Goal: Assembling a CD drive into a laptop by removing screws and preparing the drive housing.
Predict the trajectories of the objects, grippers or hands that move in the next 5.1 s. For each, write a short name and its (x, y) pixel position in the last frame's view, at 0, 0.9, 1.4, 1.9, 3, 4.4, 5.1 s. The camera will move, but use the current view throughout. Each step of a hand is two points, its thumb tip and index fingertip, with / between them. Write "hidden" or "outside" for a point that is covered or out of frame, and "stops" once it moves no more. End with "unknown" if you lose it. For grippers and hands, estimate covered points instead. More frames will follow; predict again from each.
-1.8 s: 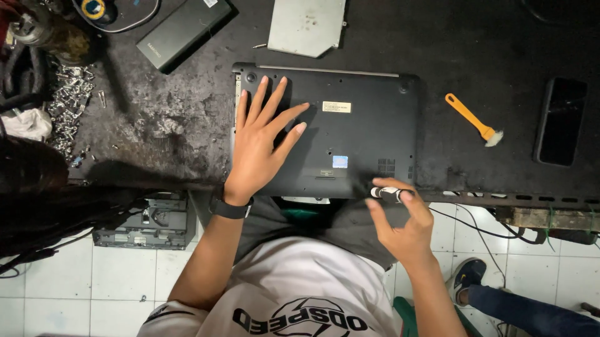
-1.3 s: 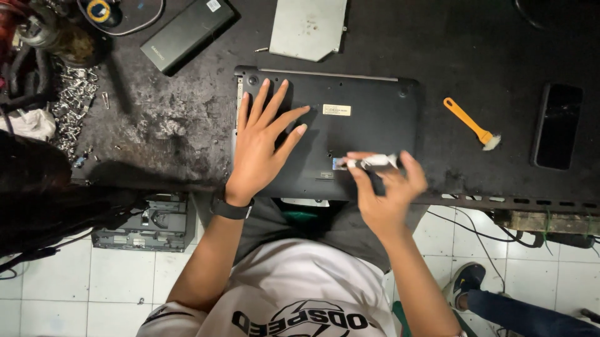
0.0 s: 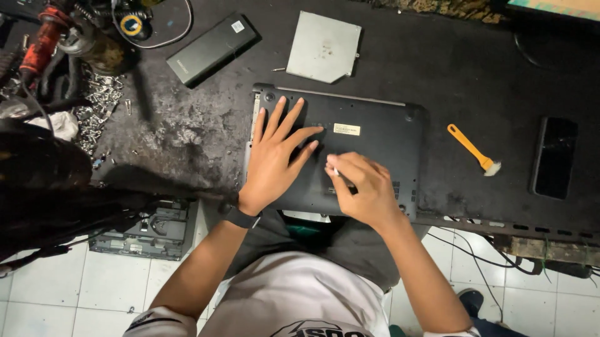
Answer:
black and white screwdriver: (336, 170) (372, 86) (366, 91) (364, 91) (297, 74) (265, 62) (256, 71)
left hand: (316, 143)/(320, 129) (312, 157)/(310, 123) (311, 153)/(309, 120) (312, 154)/(309, 121) (310, 153)/(302, 126) (308, 157)/(300, 130) (307, 156)/(299, 130)
right hand: (329, 170)/(331, 156) (358, 93)/(391, 64) (354, 100)/(378, 73) (347, 100)/(378, 72) (291, 88)/(304, 50) (259, 77)/(269, 34) (251, 93)/(254, 48)

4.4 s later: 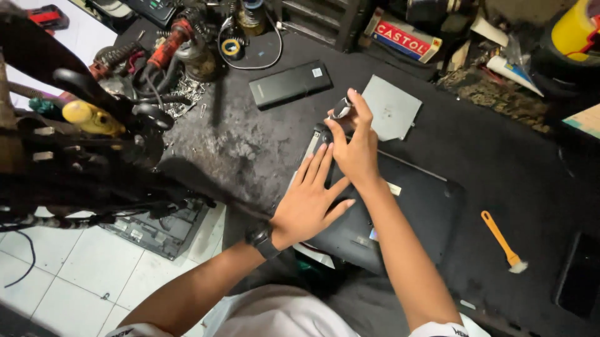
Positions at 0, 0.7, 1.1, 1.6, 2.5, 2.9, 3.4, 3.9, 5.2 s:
black and white screwdriver: (340, 110) (329, 114) (329, 116) (395, 117) (304, 170) (299, 169) (322, 197) (289, 226) (363, 251)
left hand: (354, 201)/(351, 175) (353, 200)/(350, 175) (356, 198)/(352, 174) (315, 217)/(327, 166) (291, 219)/(318, 147) (291, 217)/(319, 149) (290, 216)/(323, 145) (284, 200)/(323, 141) (289, 217)/(325, 141)
right hand: (329, 120)/(354, 90) (316, 130)/(336, 97) (323, 127)/(333, 99) (370, 125)/(430, 107) (297, 183)/(306, 165) (296, 180)/(297, 168) (299, 208)/(342, 186) (275, 232)/(282, 229) (351, 250)/(343, 246)

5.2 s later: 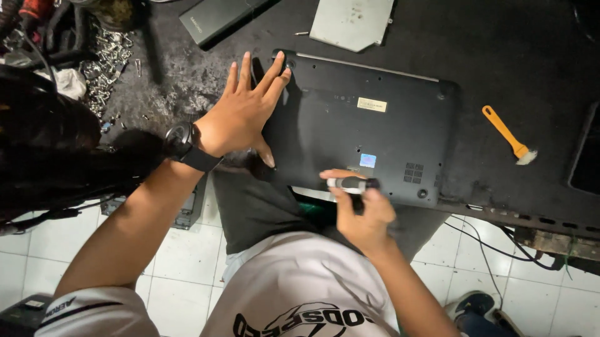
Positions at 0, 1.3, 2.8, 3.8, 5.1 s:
black and white screwdriver: (351, 184) (396, 150) (381, 158) (445, 142) (478, 140)
silver CD drive: (352, 18) (352, 18) (352, 18) (369, 70) (377, 148)
small metal bracket: (390, 21) (390, 21) (390, 21) hidden (390, 148)
left hand: (269, 167)/(286, 70) (271, 168)/(287, 70) (356, 55)/outside (365, 41)/(362, 35) (368, 149)/(373, 150)
right hand: (338, 186)/(328, 184) (376, 155)/(420, 150) (376, 158)/(378, 145) (430, 149)/(497, 141) (455, 136)/(559, 135)

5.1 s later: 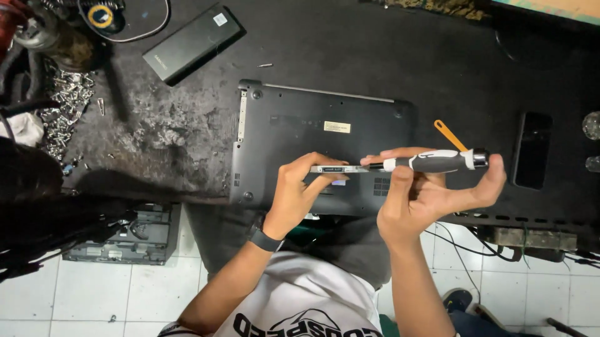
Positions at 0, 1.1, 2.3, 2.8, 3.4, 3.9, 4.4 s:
black and white screwdriver: (427, 162) (400, 147) (395, 156) (404, 153) (403, 143) (399, 140) (435, 76)
small metal bracket: (357, 168) (358, 168) (354, 163) (357, 161) (357, 157) (362, 134) (367, 109)
left hand: (337, 172)/(342, 173) (332, 170)/(342, 176) (334, 170)/(337, 175) (337, 170)/(336, 175) (337, 168)/(336, 173) (335, 168)/(333, 172) (338, 169)/(327, 178)
right hand: (408, 158)/(485, 157) (383, 153)/(439, 136) (368, 158)/(430, 157) (372, 160)/(441, 149) (356, 170)/(446, 133) (363, 154)/(438, 132) (409, 82)/(481, 52)

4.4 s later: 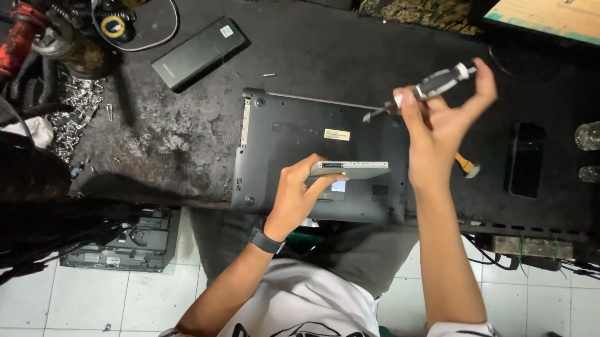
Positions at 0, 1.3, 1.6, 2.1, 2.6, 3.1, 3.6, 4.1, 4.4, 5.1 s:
black and white screwdriver: (431, 87) (383, 78) (376, 78) (359, 83) (353, 81) (397, 91) (442, 163) (416, 164) stops
small metal bracket: (367, 118) (354, 68) (352, 69) (359, 73) (366, 77) (373, 81) stops
left hand: (339, 174)/(328, 184) (338, 178)/(331, 175) (338, 177)/(332, 173) (340, 175)/(333, 172) (339, 175)/(332, 173) (339, 176)/(332, 173) (342, 176)/(334, 173) stops
right hand: (407, 92)/(473, 65) (362, 75)/(387, 74) (359, 75)/(381, 73) (345, 78)/(362, 78) (342, 82)/(355, 77) (384, 81)/(404, 87) (435, 162)/(434, 152) (531, 157)/(553, 154) (507, 163)/(541, 166) (507, 162)/(543, 161)

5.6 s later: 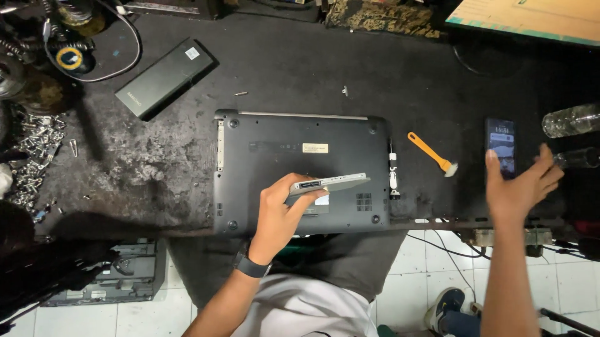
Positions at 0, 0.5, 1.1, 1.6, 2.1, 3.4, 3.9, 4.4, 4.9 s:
black and white screwdriver: (393, 172) (395, 172) (455, 191) (413, 179) (377, 134) (356, 135) (360, 134) (363, 138) (371, 136)
silver CD drive: (330, 183) (332, 186) (318, 168) (317, 178) stops
left hand: (322, 192)/(317, 190) (325, 194)/(320, 189) (314, 181)/(295, 158) (305, 178)/(280, 145) (330, 170)/(324, 138) stops
right hand: (490, 153)/(544, 147) (391, 186)/(402, 185) (476, 202)/(468, 186) (400, 185)/(426, 154) (356, 138)/(410, 121) (340, 143)/(379, 126) (345, 142)/(387, 123) (343, 144)/(387, 126) (355, 142)/(389, 122)

